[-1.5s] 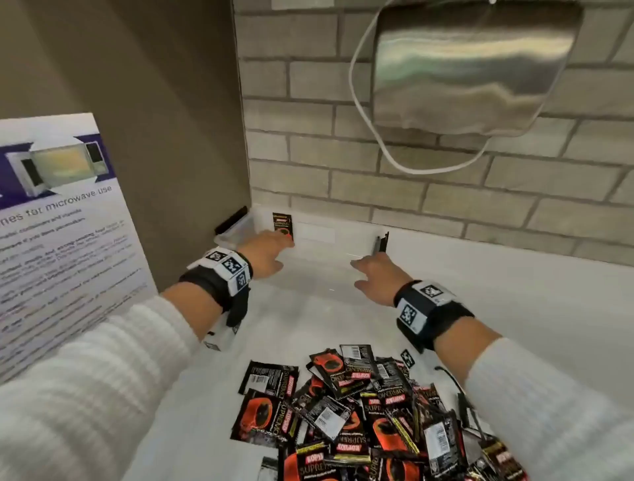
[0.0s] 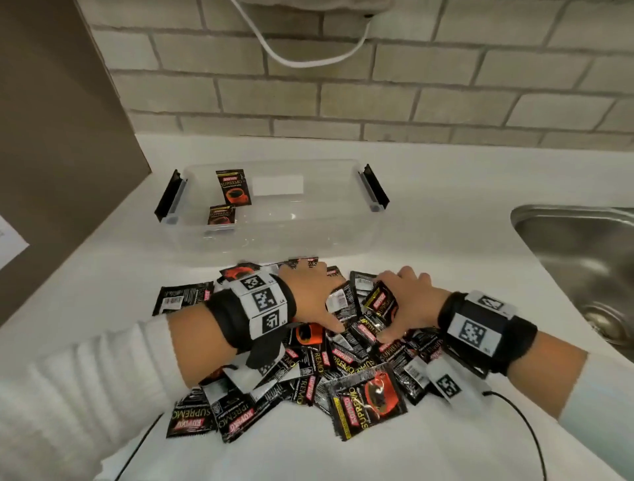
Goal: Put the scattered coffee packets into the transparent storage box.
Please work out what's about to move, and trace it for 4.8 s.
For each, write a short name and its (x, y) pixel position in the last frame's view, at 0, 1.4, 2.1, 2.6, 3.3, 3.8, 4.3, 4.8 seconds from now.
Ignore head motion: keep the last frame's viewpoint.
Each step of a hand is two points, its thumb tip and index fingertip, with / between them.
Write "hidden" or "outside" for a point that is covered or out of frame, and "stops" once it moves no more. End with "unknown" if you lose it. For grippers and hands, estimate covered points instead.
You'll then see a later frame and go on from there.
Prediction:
left hand: (343, 329)/(343, 277) (314, 325)/(323, 277) (320, 192)/(321, 158) (275, 246)/(276, 248) (264, 287)/(275, 279) (277, 192)/(286, 163) (275, 290)/(276, 269) (273, 321)/(275, 274)
right hand: (379, 341)/(374, 277) (293, 173)/(308, 132) (336, 285)/(359, 265) (341, 243)/(342, 219) (296, 311)/(329, 273) (309, 309)/(319, 282) (302, 172)/(309, 149) (275, 172)/(282, 161)

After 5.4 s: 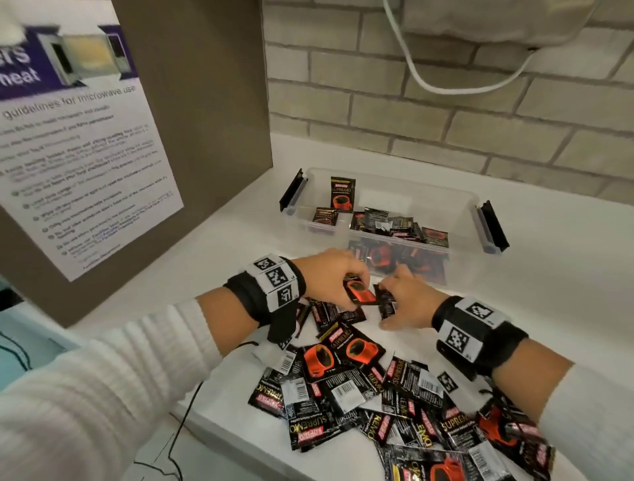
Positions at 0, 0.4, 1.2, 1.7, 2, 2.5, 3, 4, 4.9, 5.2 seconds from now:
black coffee packet with red cup: hidden hidden hidden (330, 324) (330, 324) (330, 324) (326, 325) (375, 178) hidden hidden
black coffee packet with red cup: hidden hidden hidden (287, 297) (287, 301) (296, 289) (322, 179) hidden hidden hidden
left hand: (356, 307)/(367, 288) (358, 195)/(359, 174) (288, 324)/(313, 271) (304, 300)/(310, 274) (284, 269)/(305, 253) (294, 306)/(297, 280) (295, 188)/(315, 154) (310, 414)/(327, 343) (343, 178)/(331, 171) (356, 204)/(357, 190)
right hand: (377, 321)/(378, 297) (380, 210)/(376, 214) (338, 359)/(313, 292) (338, 316)/(352, 293) (339, 236)/(338, 219) (360, 208)/(364, 188) (327, 345)/(308, 290) (376, 186)/(384, 168) (363, 359)/(355, 319) (361, 330)/(354, 296)

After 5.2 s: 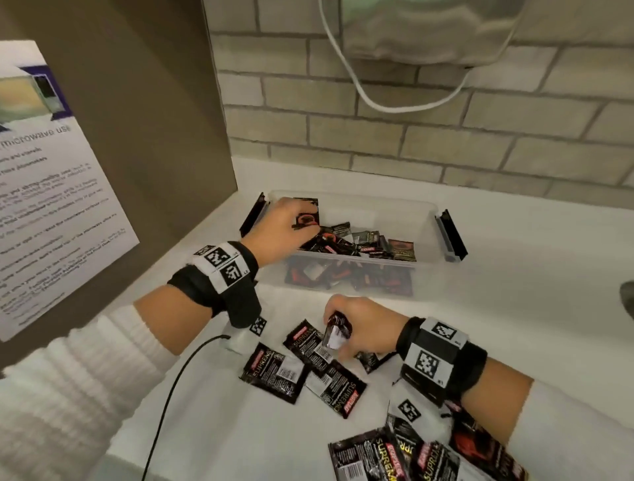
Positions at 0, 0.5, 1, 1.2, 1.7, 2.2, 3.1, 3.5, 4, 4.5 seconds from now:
black coffee packet with red cup: hidden hidden hidden hidden hidden (506, 454) (506, 454) (506, 454) (506, 454) (463, 432)
black coffee packet with barcode: (365, 458) (365, 458) (365, 458) (365, 458) (365, 458) (365, 458) (365, 458) (365, 458) (365, 458) (336, 471)
bunch of black coffee packets: (305, 369) (305, 369) (339, 368) (342, 367) (359, 297) hidden hidden hidden hidden hidden
bunch of black coffee packets: hidden hidden hidden hidden hidden (495, 407) (454, 360) (454, 280) hidden hidden
bunch of black coffee packets: hidden hidden hidden hidden hidden (438, 469) (409, 371) (384, 287) hidden hidden
left hand: (317, 226)/(317, 212) (281, 385)/(330, 327) (329, 370)/(344, 344) (327, 361)/(341, 324) (344, 293)/(356, 276) (357, 227)/(368, 202) (402, 398)/(411, 361) (387, 306)/(385, 280) (352, 229)/(342, 190) (340, 458)/(413, 403)
right hand: (332, 356)/(323, 320) (337, 212)/(359, 175) (347, 380)/(358, 346) (355, 394)/(361, 341) (373, 322)/(368, 278) (397, 243)/(410, 212) (445, 388)/(466, 358) (454, 284)/(473, 275) (393, 215)/(419, 202) (422, 395)/(431, 342)

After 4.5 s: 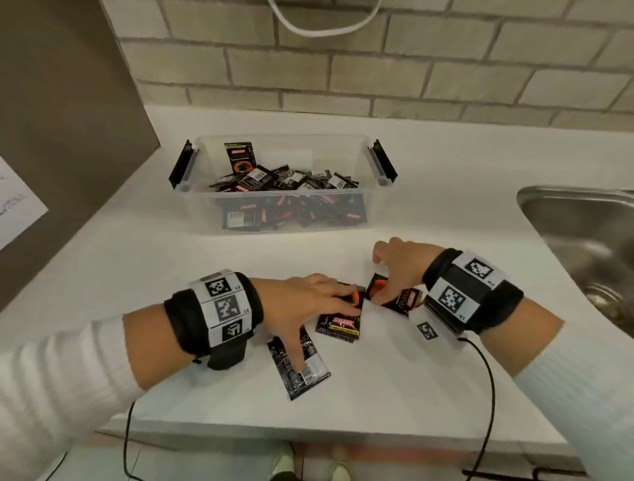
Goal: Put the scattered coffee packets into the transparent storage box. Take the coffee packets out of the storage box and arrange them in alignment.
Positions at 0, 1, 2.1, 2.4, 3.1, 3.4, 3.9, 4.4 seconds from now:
transparent storage box with black latches: (284, 184) (284, 184) (284, 184) (270, 208) (283, 215) stops
black coffee packet with red cup: (340, 315) (278, 131) hidden hidden hidden hidden hidden hidden
black coffee packet with red cup: (392, 295) (334, 110) hidden hidden hidden hidden hidden hidden
black coffee packet with barcode: (298, 362) (320, 297) (300, 172) hidden hidden hidden hidden hidden
left hand: (305, 364)/(362, 308) (267, 139)/(289, 110) (273, 226)/(275, 235) (228, 172)/(229, 157) (199, 199)/(213, 160) (206, 204)/(218, 168) (207, 206)/(220, 173) (220, 167)/(231, 167)
right hand: (369, 300)/(373, 258) (336, 133)/(347, 119) (314, 177)/(310, 154) (287, 179)/(290, 158) (316, 235)/(300, 224) (299, 225)/(284, 219) (295, 256)/(292, 257) (310, 172)/(296, 176)

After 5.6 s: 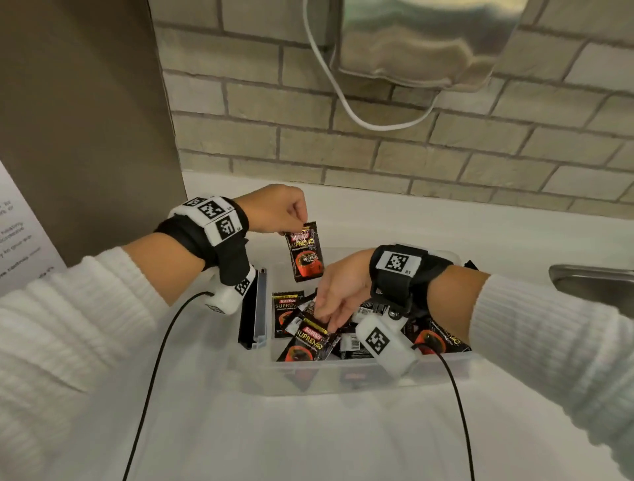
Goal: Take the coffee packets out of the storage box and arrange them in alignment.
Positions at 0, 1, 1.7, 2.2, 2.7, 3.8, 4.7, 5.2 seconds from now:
small stack of black coffee packets: (304, 252) (301, 269) (296, 241) (299, 246) (304, 231) (301, 245) (292, 238) (264, 234)
left hand: (301, 223)/(305, 219) (307, 256)/(297, 259) (300, 235)/(294, 227) (296, 226)/(287, 225) (296, 233)/(292, 234) (288, 221)/(288, 233) (297, 222)/(291, 198) (268, 234)/(281, 217)
right hand: (322, 315)/(321, 316) (308, 236)/(303, 237) (313, 224)/(309, 225) (308, 220)/(315, 226) (334, 216)/(334, 224) (309, 220)/(308, 210) (300, 223)/(305, 224) (282, 228)/(298, 246)

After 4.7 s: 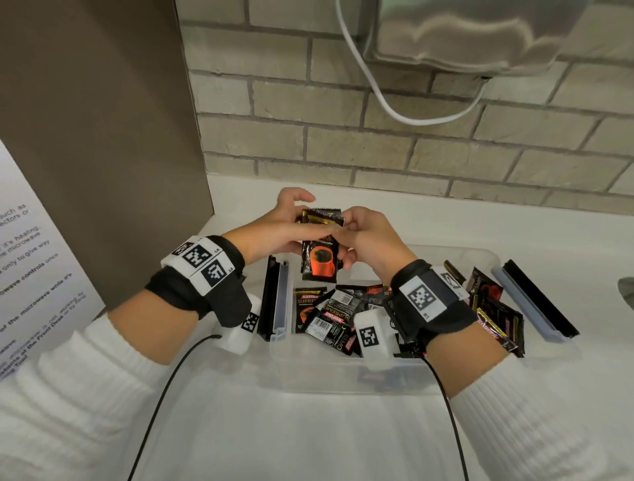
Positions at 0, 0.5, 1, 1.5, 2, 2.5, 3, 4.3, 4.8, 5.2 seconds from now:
small stack of black coffee packets: (321, 245) (290, 240) (285, 235) (296, 242) (311, 251) (306, 249) (305, 249) (307, 250) (288, 236) (288, 245)
black coffee packet with red cup: hidden hidden hidden hidden hidden hidden hidden (366, 342) (360, 258) (317, 266)
left hand: (327, 228)/(320, 200) (294, 240)/(308, 222) (294, 217)/(305, 193) (317, 239)/(317, 207) (341, 252)/(340, 220) (337, 245)/(334, 215) (325, 241)/(329, 222) (326, 241)/(331, 222) (293, 206)/(308, 192) (282, 198)/(315, 214)
right hand: (330, 228)/(335, 229) (309, 234)/(327, 254) (344, 335)/(297, 296) (340, 293)/(322, 273) (451, 293)/(447, 260) (350, 319)/(324, 290) (427, 337)/(400, 342) (395, 359)/(346, 342) (356, 253)/(346, 253) (326, 264)/(308, 225)

